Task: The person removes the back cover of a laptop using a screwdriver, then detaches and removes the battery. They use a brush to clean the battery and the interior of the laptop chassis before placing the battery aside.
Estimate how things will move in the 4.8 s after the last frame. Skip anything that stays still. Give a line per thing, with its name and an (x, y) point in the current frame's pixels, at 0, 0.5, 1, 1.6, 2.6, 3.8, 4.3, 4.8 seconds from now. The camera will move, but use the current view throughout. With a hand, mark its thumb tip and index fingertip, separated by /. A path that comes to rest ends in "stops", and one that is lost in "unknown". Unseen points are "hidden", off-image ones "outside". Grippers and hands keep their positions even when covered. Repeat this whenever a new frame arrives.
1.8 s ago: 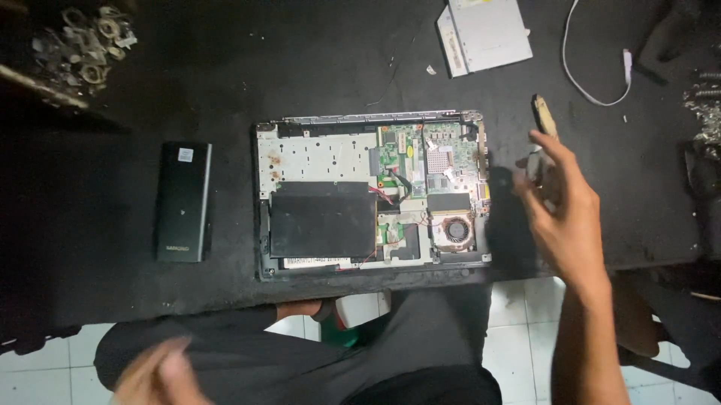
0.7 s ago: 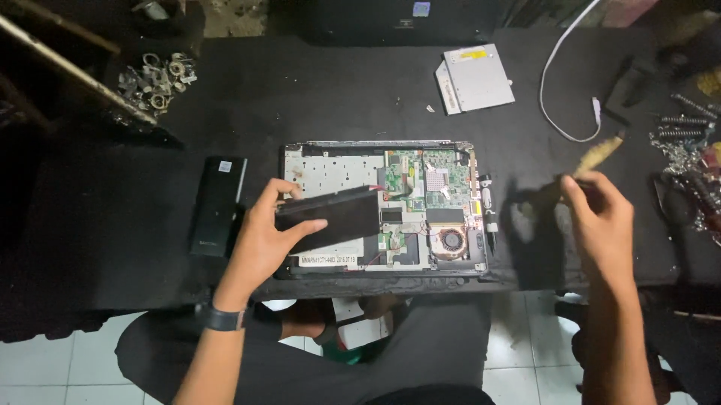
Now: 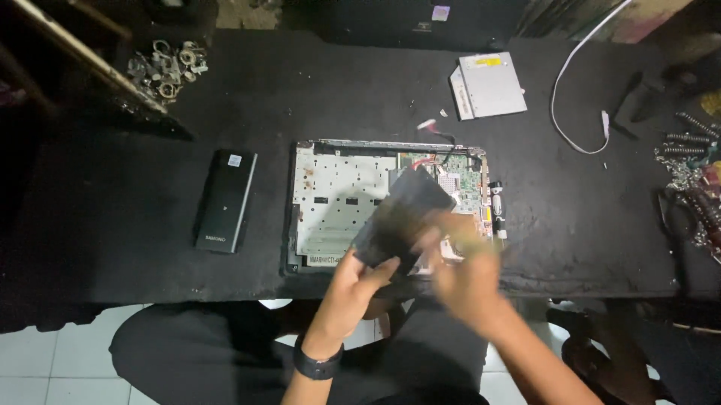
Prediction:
black laptop battery with cable: (402, 223) (395, 219) (392, 226) (392, 208) (396, 243) (399, 246) (397, 248) (382, 238)
wooden-handled paintbrush: (445, 234) (477, 196) (473, 207) (441, 302) (476, 236) (482, 248) (483, 248) (395, 321)
left hand: (393, 259)/(396, 232) (389, 259)/(394, 251) (386, 262)/(387, 264) (358, 237)/(392, 232) (371, 242)/(366, 243) (374, 241)/(363, 225) (373, 243)/(364, 221) (335, 256)/(385, 234)
right hand: (425, 236)/(423, 235) (452, 207)/(447, 207) (462, 207)/(454, 216) (429, 290)/(429, 292) (443, 235)/(459, 257) (442, 243)/(474, 289) (444, 246)/(495, 269) (384, 294)/(400, 263)

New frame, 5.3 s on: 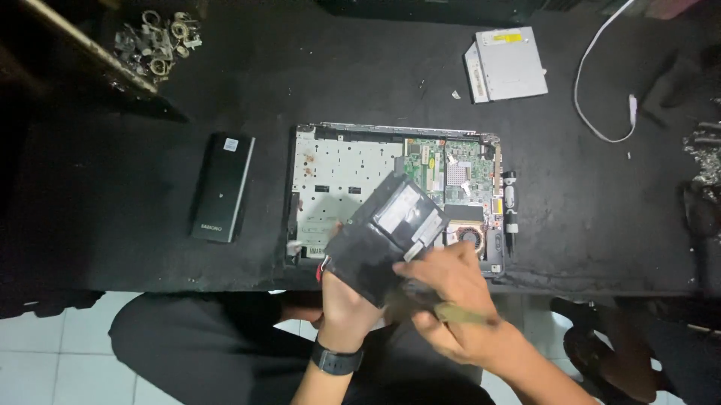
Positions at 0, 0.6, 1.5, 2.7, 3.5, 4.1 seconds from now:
black laptop battery with cable: (385, 237) (402, 264) (387, 264) (374, 222) (403, 255) (400, 258)
wooden-handled paintbrush: (442, 311) (499, 253) (513, 203) (453, 337) (502, 217) (494, 272)
left hand: (340, 227)/(390, 212) (361, 234)/(419, 221) (322, 233)/(389, 218) (347, 216)/(370, 218) (367, 242)/(407, 227) (371, 249)/(410, 240)
right hand: (423, 314)/(403, 279) (430, 239)/(451, 236) (497, 187)/(502, 207) (428, 315)/(439, 316) (466, 205)/(476, 215) (456, 245)/(438, 259)

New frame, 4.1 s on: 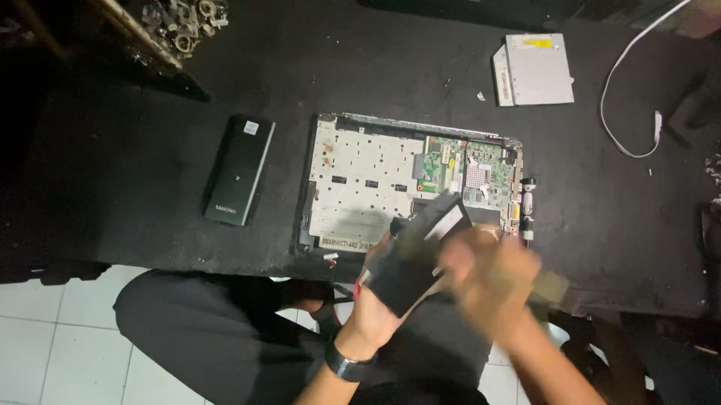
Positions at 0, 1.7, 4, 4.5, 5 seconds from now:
black laptop battery with cable: (415, 254) (381, 250) (394, 258) (403, 250) (365, 247)
wooden-handled paintbrush: (513, 276) (446, 316) (472, 262) (463, 298) (556, 272)
left hand: (385, 242)/(425, 237) (379, 269)/(386, 258) (335, 252)/(411, 226) (399, 280)/(359, 226) (293, 247)/(361, 211)
right hand: (476, 245)/(455, 258) (429, 366)/(403, 304) (464, 270)/(424, 280) (428, 304)/(406, 301) (568, 256)/(536, 259)

